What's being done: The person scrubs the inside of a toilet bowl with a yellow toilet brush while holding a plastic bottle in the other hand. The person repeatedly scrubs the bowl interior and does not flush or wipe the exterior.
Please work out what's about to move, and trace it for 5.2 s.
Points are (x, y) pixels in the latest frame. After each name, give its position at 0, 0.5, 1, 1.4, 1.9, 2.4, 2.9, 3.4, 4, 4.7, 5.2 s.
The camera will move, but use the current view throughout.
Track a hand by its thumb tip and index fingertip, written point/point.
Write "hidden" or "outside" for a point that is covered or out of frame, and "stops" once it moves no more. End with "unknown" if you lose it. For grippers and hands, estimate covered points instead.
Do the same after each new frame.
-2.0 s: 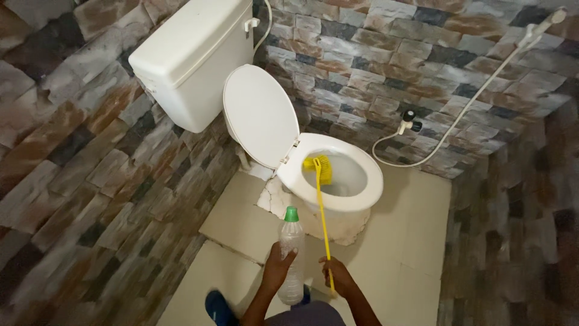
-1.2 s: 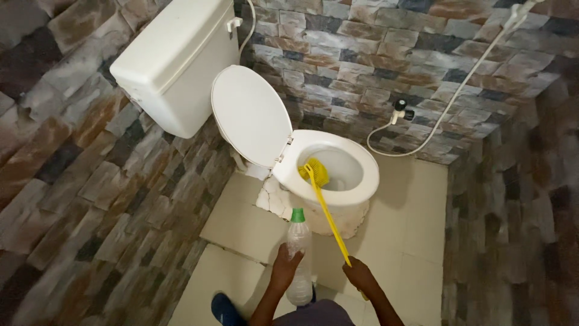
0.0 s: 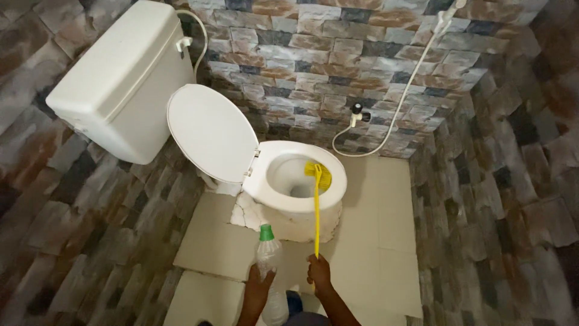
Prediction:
yellow toilet brush: (317, 217) (317, 211) (315, 222) (306, 222) (325, 223) (322, 214) (304, 211) (307, 208) (314, 216) (336, 201) (323, 218)
clear plastic bottle with green cap: (271, 273) (261, 280) (257, 279) (271, 274) (263, 275) (267, 279) (271, 278) (271, 275) (276, 276) (268, 271) (252, 277)
left hand: (270, 275)/(261, 269) (263, 276)/(253, 272) (257, 273)/(248, 269) (273, 268)/(264, 262) (268, 271)/(259, 266) (270, 271)/(261, 265) (272, 271)/(262, 266) (276, 269)/(262, 264) (279, 269)/(270, 264) (272, 266)/(265, 259) (254, 274)/(249, 263)
right hand: (311, 256)/(309, 260) (309, 250)/(307, 252) (310, 251)/(313, 254) (317, 248)/(314, 251) (343, 253)/(337, 255) (353, 236)/(353, 245) (321, 241)/(314, 240) (326, 235)/(325, 245) (332, 237)/(332, 243) (355, 232)/(366, 231) (328, 266)/(337, 270)

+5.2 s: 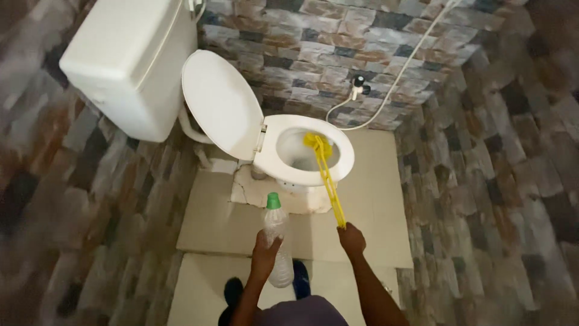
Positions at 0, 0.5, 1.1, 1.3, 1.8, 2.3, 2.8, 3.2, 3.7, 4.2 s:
yellow toilet brush: (329, 185) (312, 198) (312, 187) (315, 190) (304, 183) (301, 193) (296, 182) (308, 183) (300, 178) (302, 182)
clear plastic bottle with green cap: (277, 240) (278, 244) (272, 199) (263, 190) (250, 197) (244, 201) (246, 203) (250, 204) stops
left hand: (281, 237)/(271, 228) (281, 243)/(271, 229) (278, 202)/(257, 189) (270, 194)/(251, 182) (255, 202)/(242, 188) (250, 205)/(235, 195) (257, 206)/(236, 200) (259, 208)/(239, 202) stops
right hand: (337, 228)/(344, 231) (311, 249)/(311, 252) (308, 235)/(317, 236) (312, 242)/(324, 242) (300, 232)/(302, 230) (307, 243)/(308, 240) (299, 219)/(299, 221) (322, 224)/(320, 222) (302, 210)/(293, 210) (303, 218)/(302, 221)

